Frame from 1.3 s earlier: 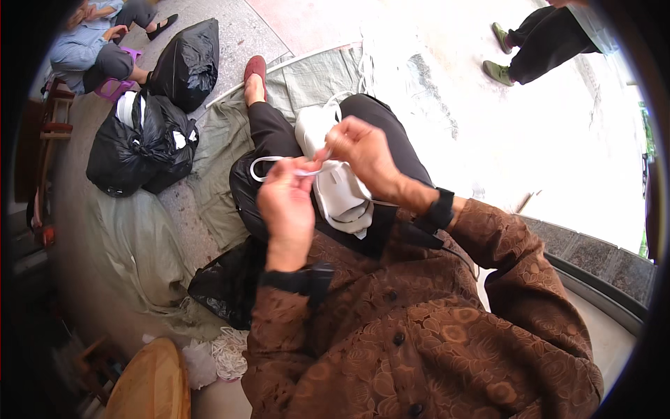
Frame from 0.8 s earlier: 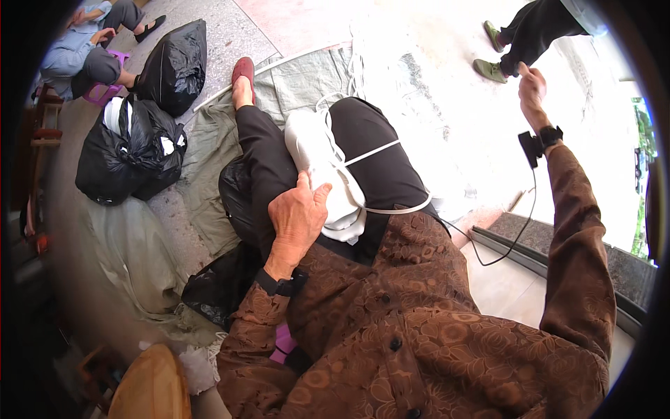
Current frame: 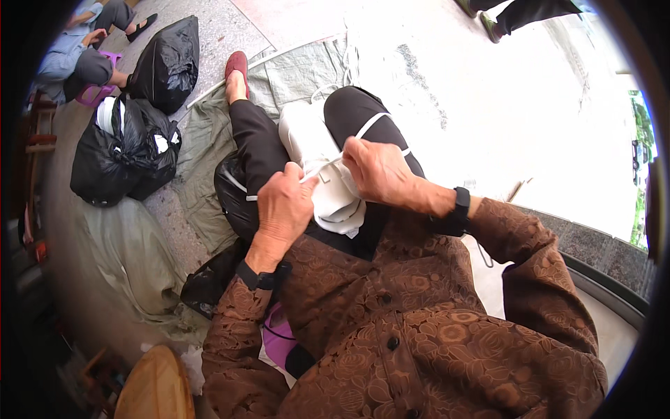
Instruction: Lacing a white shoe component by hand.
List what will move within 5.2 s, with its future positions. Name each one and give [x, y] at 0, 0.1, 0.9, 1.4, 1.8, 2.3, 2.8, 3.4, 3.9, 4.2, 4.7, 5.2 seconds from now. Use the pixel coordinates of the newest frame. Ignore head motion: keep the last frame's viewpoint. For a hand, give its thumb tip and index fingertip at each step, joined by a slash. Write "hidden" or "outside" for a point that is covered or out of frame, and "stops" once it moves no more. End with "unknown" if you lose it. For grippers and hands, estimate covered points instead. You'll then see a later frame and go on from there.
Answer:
white shoelace: [327, 166] [317, 168] [313, 170] [300, 188] [314, 178] [316, 163] [309, 168] [309, 176] [316, 167] [296, 171] stops
left hand: [314, 181]/[299, 178] [299, 176]/[287, 183] [206, 221]/[206, 228] [147, 249]/[149, 250] [296, 185]/[294, 180] [301, 171]/[296, 160] [311, 189]/[286, 166] [325, 189]/[297, 175] [320, 193]/[303, 173] [305, 214]/[298, 205] [350, 230]/[353, 221] [319, 214]/[335, 208]
right hand: [348, 166]/[353, 160] [334, 153]/[338, 146] [369, 163]/[366, 154] [350, 167]/[342, 161] [341, 161]/[340, 156] [338, 159]/[335, 154] [348, 178]/[332, 162] [344, 215]/[335, 208] [353, 174]/[344, 166] [349, 188]/[345, 182] [342, 178]/[343, 163] [339, 174]/[341, 169]

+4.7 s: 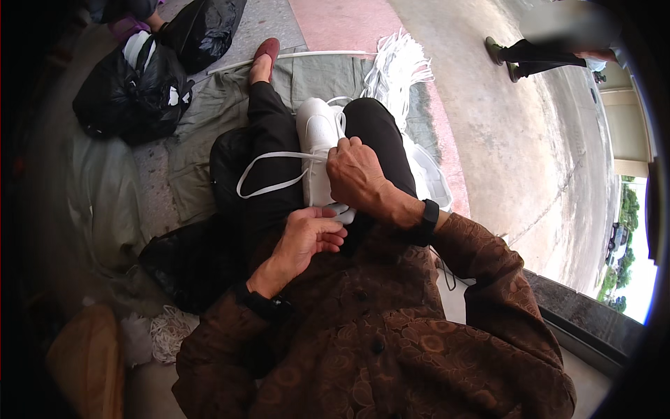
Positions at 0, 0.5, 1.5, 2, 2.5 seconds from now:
white shoelace: [298, 156] [298, 152] [294, 182] [290, 168] [366, 161]
left hand: [336, 223]/[338, 217] [312, 199]/[328, 198] [236, 253]/[239, 266] [275, 179]/[274, 174] [302, 162]/[304, 159]
right hand: [338, 176]/[342, 163] [338, 170]/[341, 166] [323, 168]/[323, 156] [313, 171]/[310, 155] [453, 154]/[453, 151]

